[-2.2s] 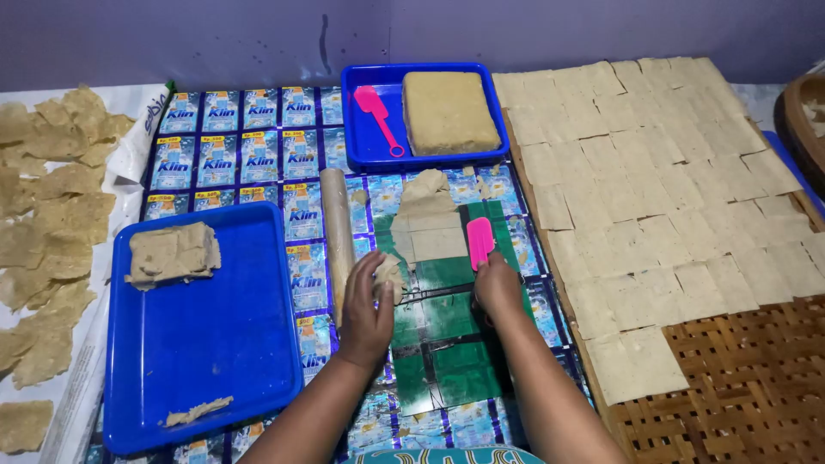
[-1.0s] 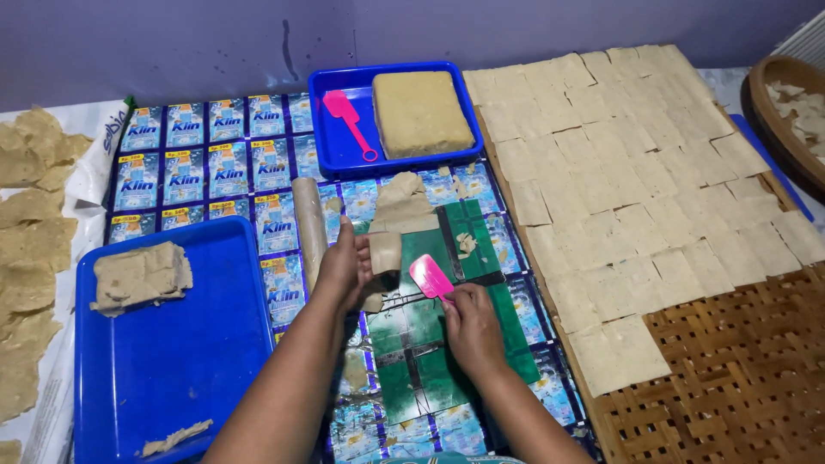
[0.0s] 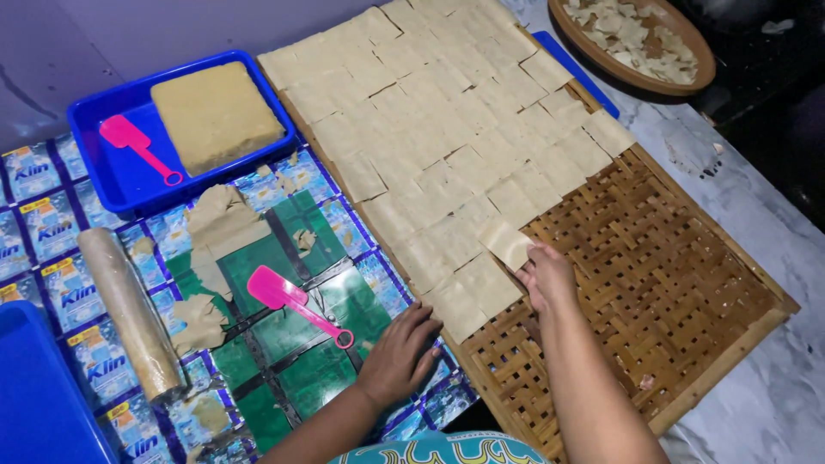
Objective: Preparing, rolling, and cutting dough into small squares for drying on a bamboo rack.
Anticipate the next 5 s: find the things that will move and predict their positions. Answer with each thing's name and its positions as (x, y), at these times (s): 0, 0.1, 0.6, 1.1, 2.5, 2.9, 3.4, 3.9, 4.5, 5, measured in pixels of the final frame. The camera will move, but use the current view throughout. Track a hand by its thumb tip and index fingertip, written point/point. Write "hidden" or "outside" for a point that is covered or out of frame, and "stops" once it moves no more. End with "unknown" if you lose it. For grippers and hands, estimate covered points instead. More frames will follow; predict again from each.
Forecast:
pink plastic spatula: (298, 305) (298, 305) (298, 305) (298, 305) (289, 288) (249, 277) (244, 301) (278, 244) (260, 261) (277, 259)
plastic-wrapped rolling pin: (130, 314) (130, 314) (130, 314) (130, 314) (117, 318) (114, 312) (119, 313) (118, 314) (120, 307) (118, 303)
thin dough square: (507, 242) (512, 251) (512, 247) (520, 262) (510, 263) stops
ragged sheet of dough: (223, 224) (223, 224) (223, 224) (223, 224) (223, 224) (223, 224) (223, 224) (236, 214) stops
pile of dough trimmings: (197, 324) (197, 324) (197, 324) (197, 324) (197, 324) (197, 324) (208, 315) (224, 292) hidden hidden
left hand: (438, 350)/(436, 322) (439, 351)/(437, 320) (438, 351)/(434, 317) (437, 351)/(432, 316) (219, 368)/(195, 345) (222, 370)/(195, 340) (211, 372)/(187, 343) (201, 372)/(183, 342) (201, 367)/(183, 337) (204, 365)/(188, 338)
right hand: (532, 251)/(532, 243) (535, 263)/(536, 254) (531, 258)/(534, 246) (544, 279)/(546, 268) (330, 304)/(313, 287) (280, 281)/(283, 280) (282, 307)/(276, 290) (308, 252)/(295, 241) (305, 265)/(278, 256) (290, 258)/(302, 253)

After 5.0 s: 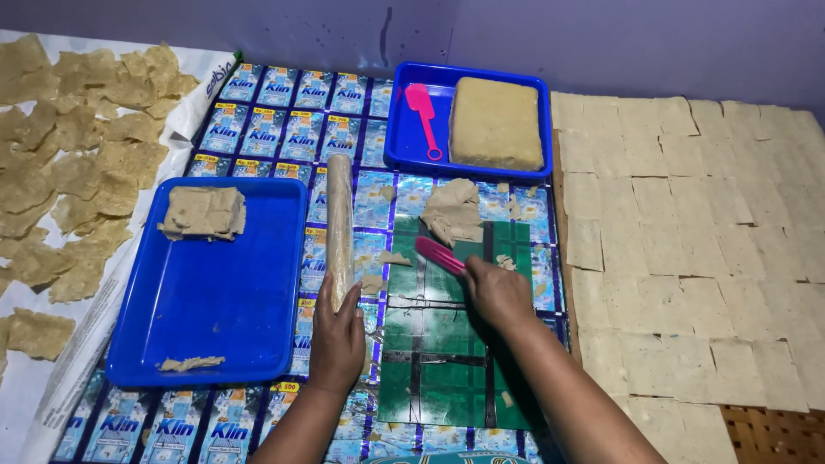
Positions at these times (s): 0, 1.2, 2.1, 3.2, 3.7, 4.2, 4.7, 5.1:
pink plastic spatula: (459, 268) (437, 329) stops
plastic-wrapped rolling pin: (340, 232) (446, 222) (456, 219) (455, 228) (448, 238) (445, 261) (450, 233) (455, 234)
left hand: (359, 315)/(361, 287) (424, 240)/(424, 215) (411, 200)/(407, 213) (413, 194)/(409, 171) (412, 221)/(408, 195) (411, 269)/(406, 240) (415, 201)/(404, 178) (409, 195)/(396, 171)
right hand: (465, 271)/(475, 273) (491, 204)/(509, 209) (489, 199)/(499, 214) (493, 186)/(500, 159) (483, 218)/(486, 191) (479, 268)/(494, 234) (479, 202)/(487, 174) (517, 264)/(528, 240)

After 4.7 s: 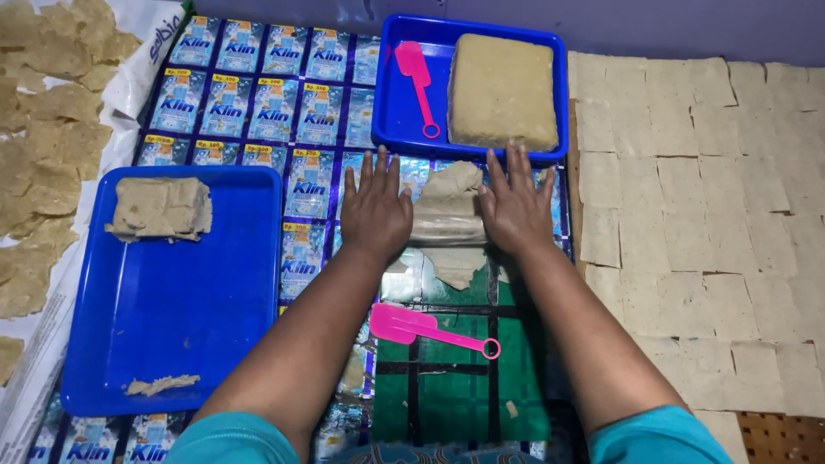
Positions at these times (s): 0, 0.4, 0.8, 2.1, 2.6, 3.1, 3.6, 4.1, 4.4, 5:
plastic-wrapped rolling pin: (447, 229) (454, 231) (453, 228) (446, 268) (448, 240) (442, 272) (445, 334) (432, 334) (430, 335) (428, 325)
left hand: (407, 190)/(395, 161) (401, 183)/(385, 153) (398, 181)/(385, 153) (422, 236)/(408, 206) (418, 179)/(402, 144) (426, 281)/(412, 247) (390, 334)/(400, 304) (391, 341)/(400, 308) (391, 343)/(399, 311) (393, 334)/(393, 303)
right hand: (482, 188)/(491, 154) (522, 257)/(536, 230) (510, 279)/(516, 269) (476, 292)/(487, 246) (484, 211)/(502, 185) (488, 270)/(487, 250) (522, 198)/(523, 196) (443, 286)/(445, 280) (435, 312)/(436, 305) (442, 267)/(449, 267)

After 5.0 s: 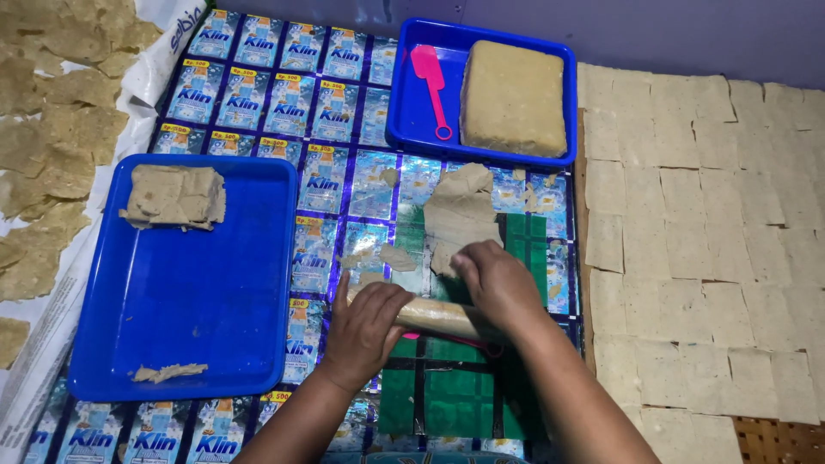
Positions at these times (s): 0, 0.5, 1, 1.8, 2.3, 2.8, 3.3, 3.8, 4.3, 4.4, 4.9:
pink plastic spatula: (445, 339) (445, 339) (445, 339) (445, 339) (445, 339) (445, 339) (445, 339) (439, 328) (568, 238) (565, 236) (541, 227)
plastic-wrapped rolling pin: (441, 317) (446, 259) (450, 234) (453, 243) (457, 225) (447, 272) (422, 280) (338, 240) (355, 237) stops
left hand: (407, 325)/(408, 294) (425, 254)/(420, 222) (420, 203)/(410, 173) (428, 215)/(411, 182) (425, 181)/(411, 144) (407, 285)/(406, 247) (402, 306)/(390, 268) (358, 285)/(319, 249) (370, 303)/(375, 265) stops
right hand: (458, 261)/(463, 262) (479, 244)/(486, 216) (477, 195)/(490, 162) (486, 209)/(496, 177) (488, 180)/(504, 146) (480, 285)/(503, 245) (574, 295)/(544, 287) (417, 333)/(405, 318) (544, 243)/(544, 238) (539, 241)/(539, 239) (512, 230)/(515, 233)

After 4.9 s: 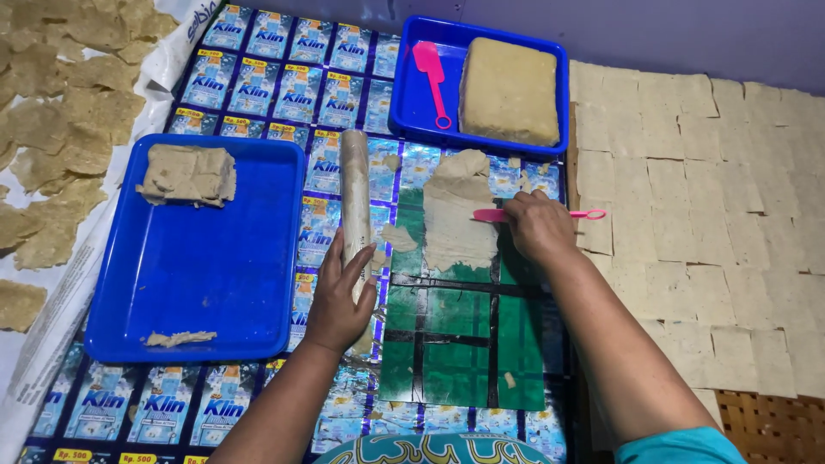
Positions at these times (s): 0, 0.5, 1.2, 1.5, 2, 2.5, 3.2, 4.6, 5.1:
pink plastic spatula: (538, 215) (490, 206) (558, 267) (550, 262) (498, 254) (524, 288) (498, 298) (446, 268) (446, 319)
right hand: (509, 217)/(512, 220) (457, 214)/(465, 213) (537, 272)/(534, 270) (526, 265)/(527, 268) (468, 259)/(471, 264) (518, 267)/(528, 280) (494, 281)/(504, 287) (439, 249)/(449, 253) (436, 305)/(447, 307)

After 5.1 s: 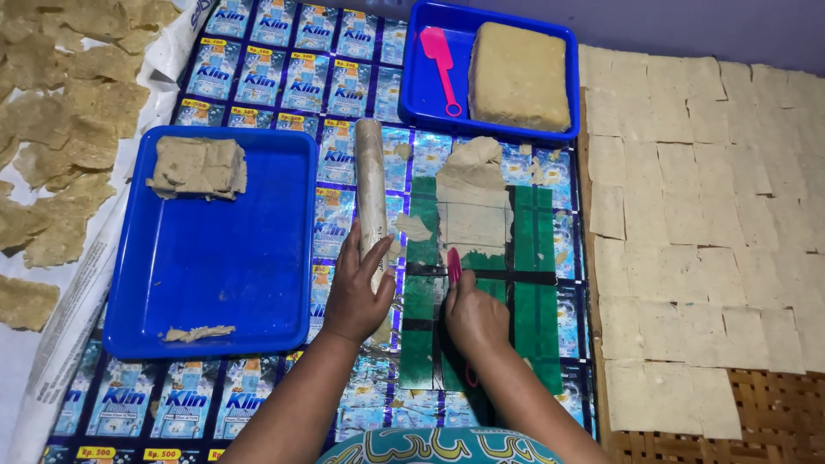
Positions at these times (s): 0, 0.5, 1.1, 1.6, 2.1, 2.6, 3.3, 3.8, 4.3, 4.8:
pink plastic spatula: (459, 303) (556, 285) (539, 240) (498, 309) (484, 307) (488, 283) (521, 267) (513, 261) (472, 250) (500, 267)
thin dough square: (476, 226) (476, 226) (476, 226) (476, 226) (476, 226) (476, 226) (476, 226) (477, 227) (440, 234) (449, 227)
left hand: (387, 269)/(394, 234) (388, 272)/(395, 236) (387, 272)/(395, 239) (387, 276)/(395, 243) (387, 279)/(395, 245) (387, 276)/(393, 243) (397, 273)/(410, 246) (451, 215)/(461, 214) (408, 194)/(457, 211) (404, 169)/(448, 207)
right hand: (451, 288)/(461, 291) (552, 287)/(534, 270) (534, 238)/(532, 239) (498, 303)/(493, 314) (485, 302)/(481, 301) (482, 293)/(490, 284) (509, 262)/(510, 272) (496, 255)/(500, 260) (473, 278)/(479, 256) (493, 274)/(492, 271)

